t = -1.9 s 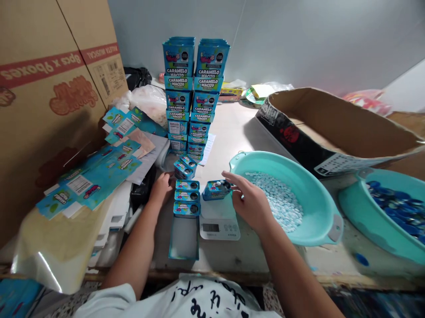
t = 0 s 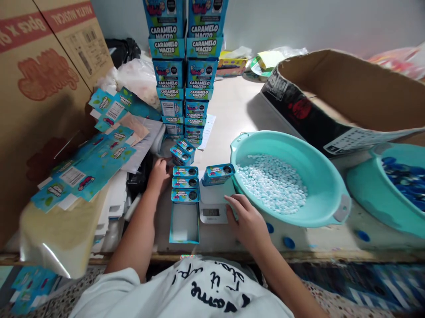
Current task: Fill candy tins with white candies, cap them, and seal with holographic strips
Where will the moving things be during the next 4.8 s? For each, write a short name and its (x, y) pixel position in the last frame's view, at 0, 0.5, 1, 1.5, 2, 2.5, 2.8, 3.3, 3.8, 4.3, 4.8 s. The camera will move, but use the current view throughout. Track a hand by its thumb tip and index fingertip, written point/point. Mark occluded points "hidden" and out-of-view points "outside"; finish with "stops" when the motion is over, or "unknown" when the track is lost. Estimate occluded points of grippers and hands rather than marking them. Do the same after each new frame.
blue candy tin: (218, 174) (218, 174) (218, 174) (218, 174) (218, 174) (226, 166) (261, 153) (296, 147) (296, 153) (259, 160) (215, 179)

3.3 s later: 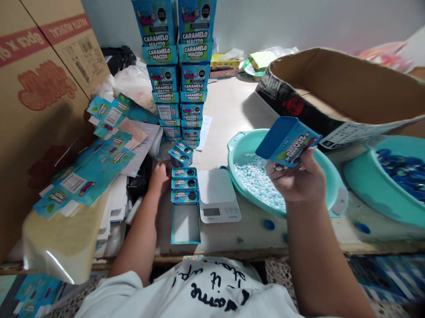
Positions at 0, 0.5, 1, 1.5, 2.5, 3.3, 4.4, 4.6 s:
blue candy tin: (290, 143) (289, 149) (255, 157) (214, 179) stops
right hand: (302, 145)/(283, 144) (313, 146)/(289, 141) (271, 157)/(270, 146) (210, 183)/(204, 170) (220, 168)/(215, 169) (218, 169)/(215, 172) (249, 181)/(249, 183) (241, 169)/(240, 171)

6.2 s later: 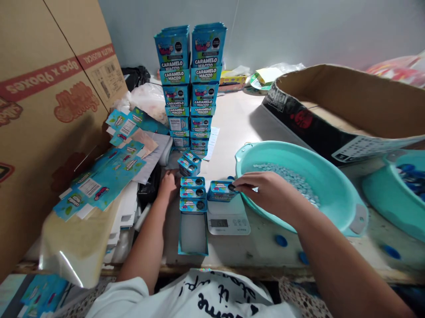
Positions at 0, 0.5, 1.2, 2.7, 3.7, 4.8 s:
blue candy tin: (222, 191) (222, 191) (222, 191) (260, 167) (271, 166) (252, 173)
right hand: (239, 184)/(232, 190) (253, 186)/(247, 179) (251, 189)/(245, 184) (267, 165)/(266, 168) (281, 166)/(284, 164) (249, 176)/(262, 159)

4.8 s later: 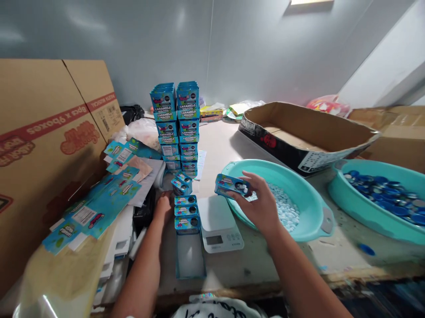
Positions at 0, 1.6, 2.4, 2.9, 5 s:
blue candy tin: (232, 186) (214, 199) stops
right hand: (230, 189)/(238, 175) (236, 195)/(232, 193) (236, 194)/(231, 192) (236, 195)/(231, 192) (235, 201)/(236, 199)

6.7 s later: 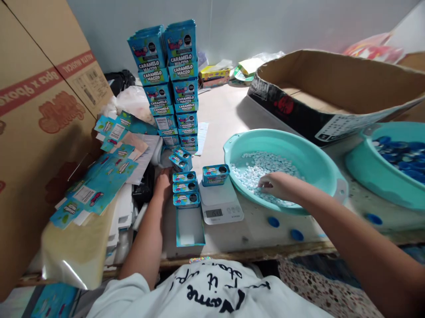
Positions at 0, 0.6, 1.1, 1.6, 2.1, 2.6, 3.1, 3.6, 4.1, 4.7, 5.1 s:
blue candy tin: (216, 175) (216, 175) (215, 175) (184, 206) (186, 210) stops
blue candy tin: (179, 163) (179, 163) (179, 163) (179, 163) (177, 160) (175, 151) (220, 181) stops
right hand: (264, 189)/(259, 191) (260, 182)/(257, 183) (221, 177)/(212, 165) (190, 214)/(180, 200) (195, 214)/(185, 205) (277, 174)/(275, 166) (263, 189)/(260, 184) (261, 192)/(259, 195) (261, 190)/(260, 192) (259, 191)/(258, 192) (257, 195)/(257, 184)

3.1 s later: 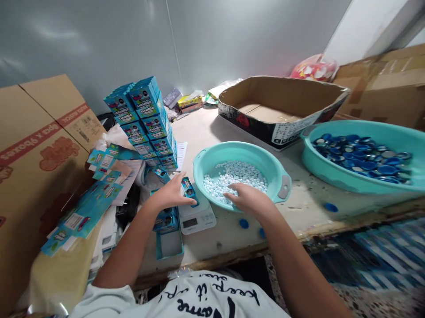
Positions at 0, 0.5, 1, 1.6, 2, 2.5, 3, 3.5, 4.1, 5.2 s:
blue candy tin: (189, 191) (190, 190) (190, 190) (190, 190) (190, 190) (190, 190) (190, 190) (190, 191) (204, 156) (209, 160)
left hand: (193, 200)/(186, 172) (147, 192)/(147, 190) (152, 196)/(156, 195) (154, 196)/(158, 196) (154, 194)/(158, 192) (142, 192)/(141, 187) (149, 192)/(148, 189) (141, 198)/(144, 193) (196, 167)/(199, 157) (203, 170)/(209, 157)
right hand: (225, 193)/(227, 189) (225, 196)/(228, 199) (226, 194)/(229, 197) (224, 196)/(227, 198) (225, 199)/(228, 190) (229, 198)/(228, 195) (212, 177)/(211, 176) (187, 198)/(185, 184) (214, 144)/(206, 150) (209, 149)/(204, 151)

